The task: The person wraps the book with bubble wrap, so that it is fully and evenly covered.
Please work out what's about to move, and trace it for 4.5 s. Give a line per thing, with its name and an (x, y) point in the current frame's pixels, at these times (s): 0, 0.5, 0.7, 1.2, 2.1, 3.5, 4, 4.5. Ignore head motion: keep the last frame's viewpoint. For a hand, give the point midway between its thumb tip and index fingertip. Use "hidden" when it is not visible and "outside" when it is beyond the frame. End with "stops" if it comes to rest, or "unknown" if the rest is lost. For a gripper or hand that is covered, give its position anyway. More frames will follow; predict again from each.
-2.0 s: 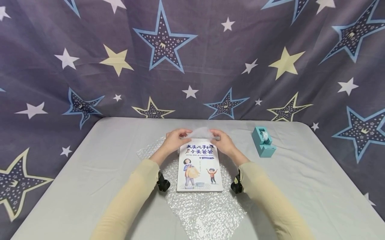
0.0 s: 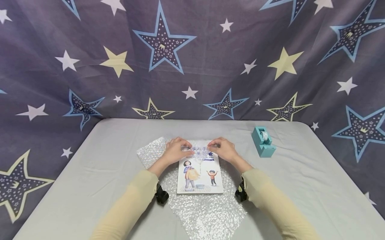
right hand: (204, 147) (203, 146) (202, 145) (203, 147) (204, 148) (205, 149) (207, 159) (207, 181)

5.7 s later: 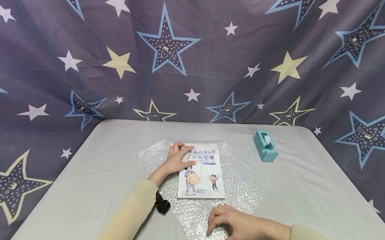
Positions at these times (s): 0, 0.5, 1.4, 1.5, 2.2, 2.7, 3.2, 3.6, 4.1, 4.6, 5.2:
clear bubble wrap sheet: (203, 201) (203, 201) (203, 201) (203, 201) (203, 199) (203, 183) (203, 178) (202, 176) stops
right hand: (208, 239) outside (211, 227) (211, 224) (210, 200) (211, 180) (211, 170) (209, 168) (209, 168) (209, 163) (204, 161)

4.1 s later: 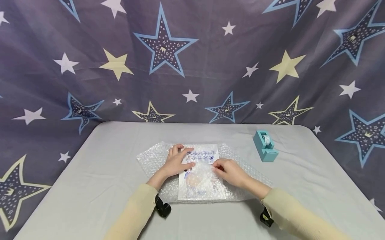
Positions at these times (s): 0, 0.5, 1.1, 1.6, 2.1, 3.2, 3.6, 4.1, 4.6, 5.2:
left hand: (190, 156) (190, 155) (190, 155) (191, 157) (192, 157) (195, 166) stops
right hand: (208, 169) (208, 164) (203, 162) (203, 164) (203, 164) (203, 164) (209, 162) (232, 164) (246, 168) (255, 172)

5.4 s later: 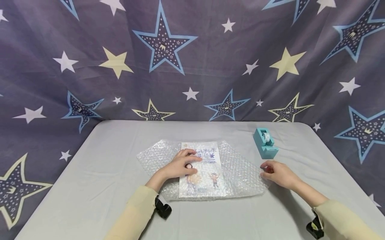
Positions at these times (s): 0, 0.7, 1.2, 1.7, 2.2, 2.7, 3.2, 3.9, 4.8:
clear bubble wrap sheet: (203, 172) (203, 172) (203, 172) (203, 172) (201, 172) (201, 172) (200, 172) (196, 176) (193, 179)
right hand: (256, 170) (257, 169) (256, 167) (250, 165) (242, 159) (233, 155) (223, 159) (205, 159) (192, 167)

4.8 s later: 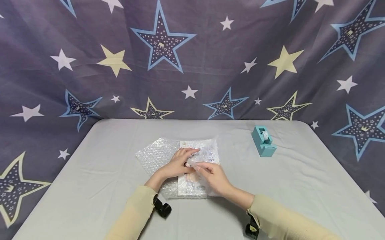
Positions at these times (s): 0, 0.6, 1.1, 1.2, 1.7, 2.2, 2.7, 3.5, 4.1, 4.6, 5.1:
clear bubble wrap sheet: (191, 177) (189, 178) (188, 178) (188, 178) (189, 176) (188, 176) (188, 171) stops
left hand: (193, 158) (191, 160) (191, 161) (191, 161) (191, 161) (190, 161) (186, 153) (148, 142) (140, 147) (140, 147) (148, 150)
right hand: (191, 166) (187, 171) (191, 177) (192, 174) (200, 165) (199, 169) stops

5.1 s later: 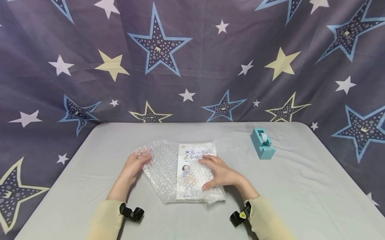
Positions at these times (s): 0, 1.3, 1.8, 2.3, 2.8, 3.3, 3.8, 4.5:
clear bubble wrap sheet: (184, 173) (189, 172) (187, 173) (184, 172) (184, 172) (187, 172) (190, 172) (195, 173)
left hand: (146, 153) (161, 147) (154, 145) (141, 148) (139, 150) (155, 150) (164, 147) (186, 155)

